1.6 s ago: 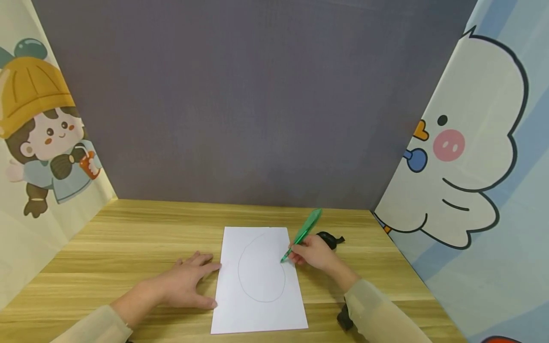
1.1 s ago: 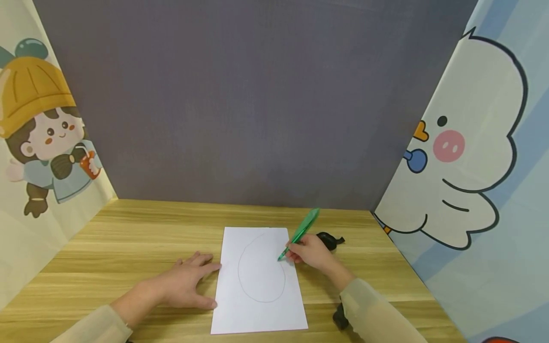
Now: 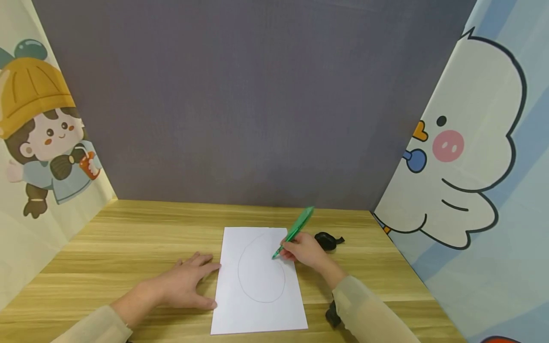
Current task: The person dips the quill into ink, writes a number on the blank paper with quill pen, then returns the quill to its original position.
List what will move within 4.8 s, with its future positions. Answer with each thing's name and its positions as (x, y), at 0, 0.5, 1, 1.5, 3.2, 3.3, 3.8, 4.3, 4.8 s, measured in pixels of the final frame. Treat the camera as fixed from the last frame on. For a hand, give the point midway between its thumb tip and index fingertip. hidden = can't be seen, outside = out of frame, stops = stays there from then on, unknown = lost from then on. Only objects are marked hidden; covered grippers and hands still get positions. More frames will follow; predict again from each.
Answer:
green quill pen: (294, 232) (292, 232) (289, 231) (285, 232) (274, 233) (274, 233) (270, 235) (268, 237) (265, 239)
right hand: (284, 248) (281, 248) (279, 248) (275, 248) (264, 251) (264, 251) (260, 253) (258, 256) (255, 258)

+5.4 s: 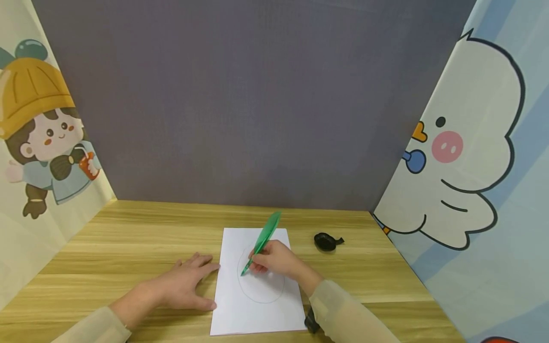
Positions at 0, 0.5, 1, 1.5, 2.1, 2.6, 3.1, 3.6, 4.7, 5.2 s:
green quill pen: (262, 242) (261, 244) (260, 245) (265, 242) (302, 239) (321, 241) (332, 241) (341, 240) (343, 257) (348, 264)
right hand: (252, 263) (251, 265) (250, 267) (255, 262) (293, 254) (309, 255) (321, 254) (330, 253) (341, 248) (345, 246)

